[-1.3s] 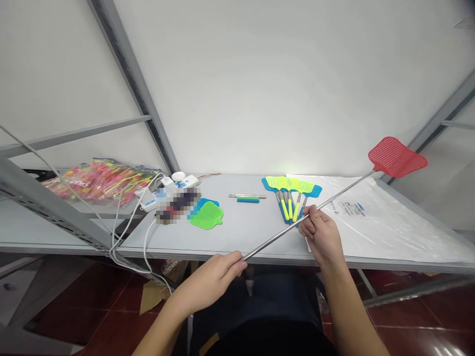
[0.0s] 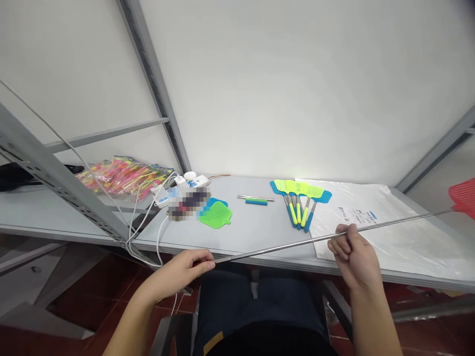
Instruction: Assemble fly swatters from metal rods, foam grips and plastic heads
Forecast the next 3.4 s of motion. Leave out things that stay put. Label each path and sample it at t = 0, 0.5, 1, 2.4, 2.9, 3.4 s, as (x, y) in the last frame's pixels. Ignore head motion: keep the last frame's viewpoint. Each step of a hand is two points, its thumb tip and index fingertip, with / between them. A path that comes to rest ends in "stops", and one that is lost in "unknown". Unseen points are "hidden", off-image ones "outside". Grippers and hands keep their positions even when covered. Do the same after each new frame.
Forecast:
red telescopic fly swatter: (338, 234) (331, 234) (341, 223) (289, 234) (272, 199) (304, 193)
left hand: (214, 261)/(211, 272) (224, 256)/(220, 270) (256, 261)/(254, 281) (268, 253)/(268, 276) (275, 204)/(280, 214) (293, 199)/(296, 195)
right hand: (351, 225)/(337, 230) (324, 230)/(314, 235) (280, 245)/(266, 252) (316, 206)/(311, 197) (288, 214)/(292, 203) (301, 206)/(303, 210)

